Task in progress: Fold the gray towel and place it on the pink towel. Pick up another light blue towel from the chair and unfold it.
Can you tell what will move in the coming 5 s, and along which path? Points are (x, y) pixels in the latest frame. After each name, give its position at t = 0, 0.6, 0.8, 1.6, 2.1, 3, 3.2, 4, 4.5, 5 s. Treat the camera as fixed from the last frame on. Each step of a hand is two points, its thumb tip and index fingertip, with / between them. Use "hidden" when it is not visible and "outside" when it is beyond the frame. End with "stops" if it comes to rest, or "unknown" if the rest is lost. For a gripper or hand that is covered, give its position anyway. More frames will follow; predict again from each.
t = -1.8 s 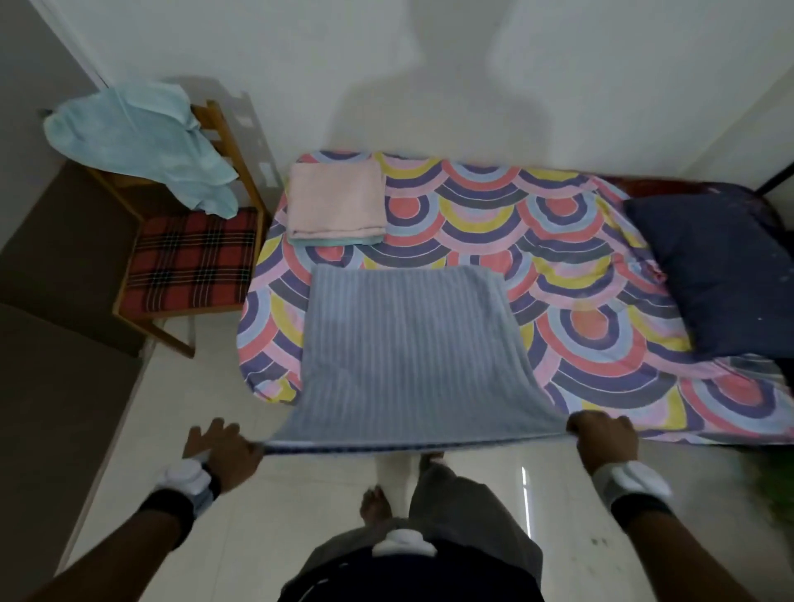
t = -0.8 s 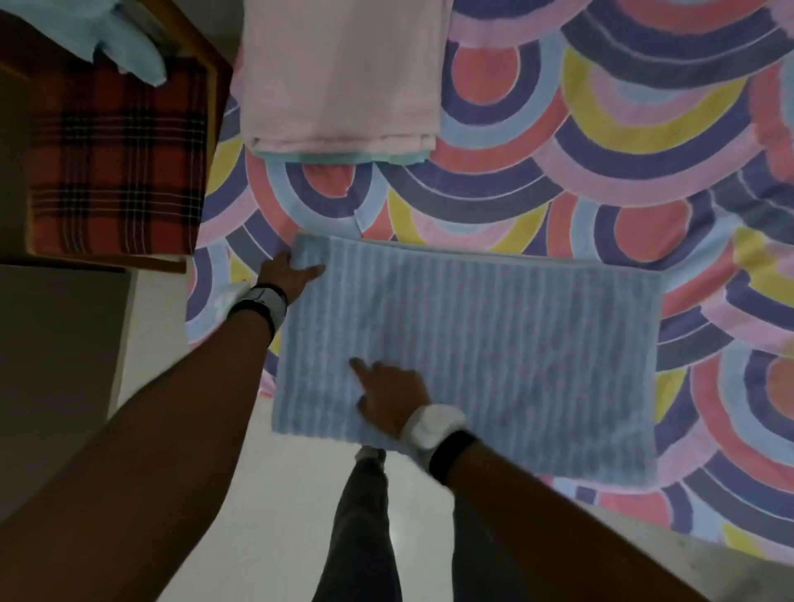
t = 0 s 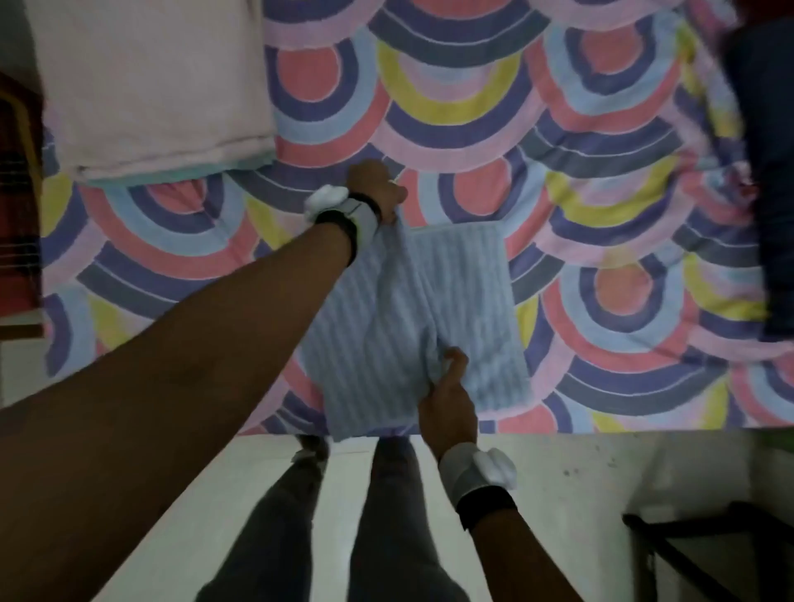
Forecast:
gray-blue striped towel: (416, 325) (442, 309) (439, 314) outside hidden hidden hidden hidden hidden hidden
light blue-green towel: outside outside outside outside outside outside outside (248, 373) (210, 320) (279, 447)
left hand: (408, 200)/(394, 205) (386, 298)/(357, 310) (394, 370)/(389, 355) outside outside unknown
right hand: (438, 392)/(448, 350) (491, 339)/(517, 339) (486, 346)/(489, 346) outside (7, 107)/(27, 57) unknown

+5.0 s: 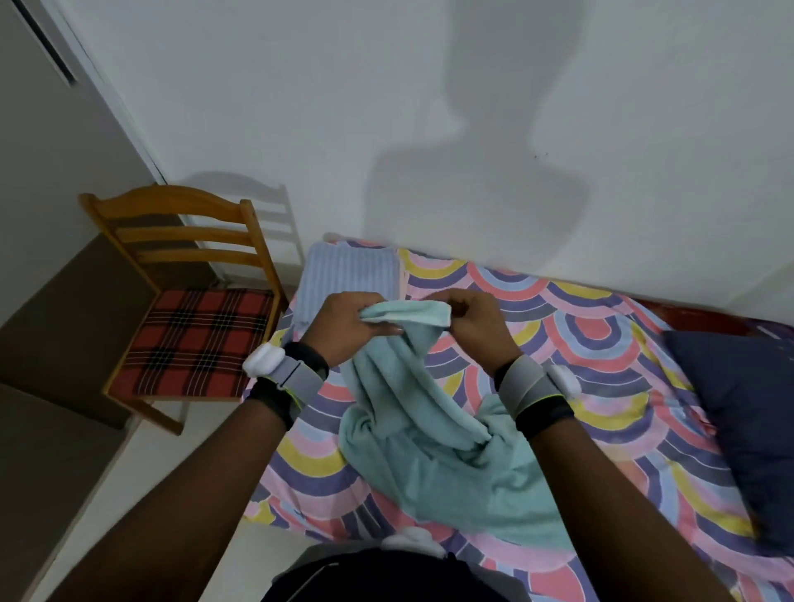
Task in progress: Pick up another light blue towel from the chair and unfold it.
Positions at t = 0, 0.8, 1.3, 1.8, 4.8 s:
light blue-green towel: (434, 434) (393, 409) (420, 395) (368, 406) (389, 428)
left hand: (399, 331)/(382, 327) (194, 246)/(192, 255) (351, 302)/(355, 299) (165, 305)/(192, 322) (231, 279)/(228, 274)
right hand: (434, 311)/(428, 304) (480, 387)/(480, 386) (452, 371)/(453, 380) (521, 427)/(525, 437) (587, 352)/(581, 351)

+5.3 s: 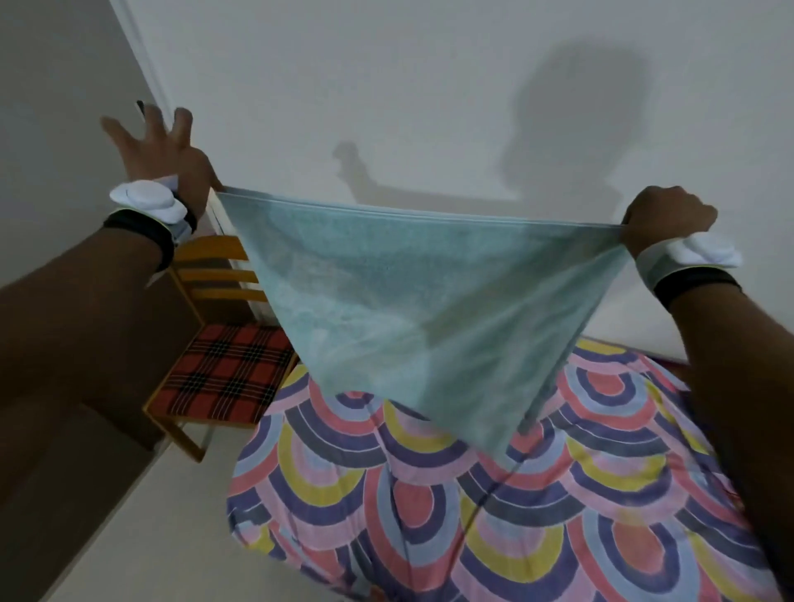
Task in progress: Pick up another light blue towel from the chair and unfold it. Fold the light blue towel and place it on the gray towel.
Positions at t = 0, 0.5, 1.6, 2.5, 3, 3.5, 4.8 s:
light blue-green towel: (422, 304) (372, 386) (423, 488) (417, 455) (409, 447) (415, 469) (496, 510)
right hand: (643, 231)/(640, 229) (667, 420)/(659, 417) (552, 466)/(551, 467) (335, 418)/(345, 407) (335, 401)/(339, 396) (341, 397)/(343, 393) (536, 578)/(548, 586)

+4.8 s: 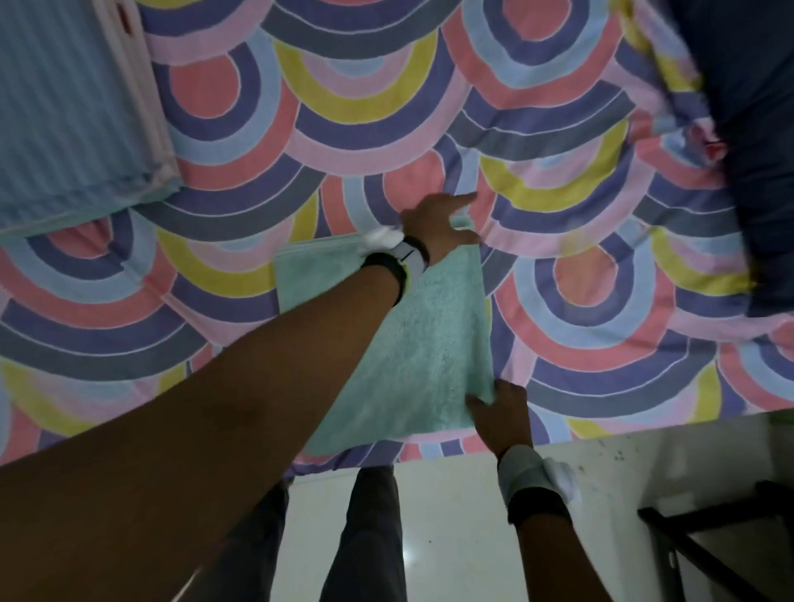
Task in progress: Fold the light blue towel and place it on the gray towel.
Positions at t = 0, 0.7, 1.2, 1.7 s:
light blue-green towel: (397, 341) (304, 334) outside outside
left hand: (460, 232)/(449, 201) (191, 371)/(220, 343) outside outside
right hand: (467, 397)/(483, 391) (402, 330)/(396, 291) outside (90, 146)/(122, 112)

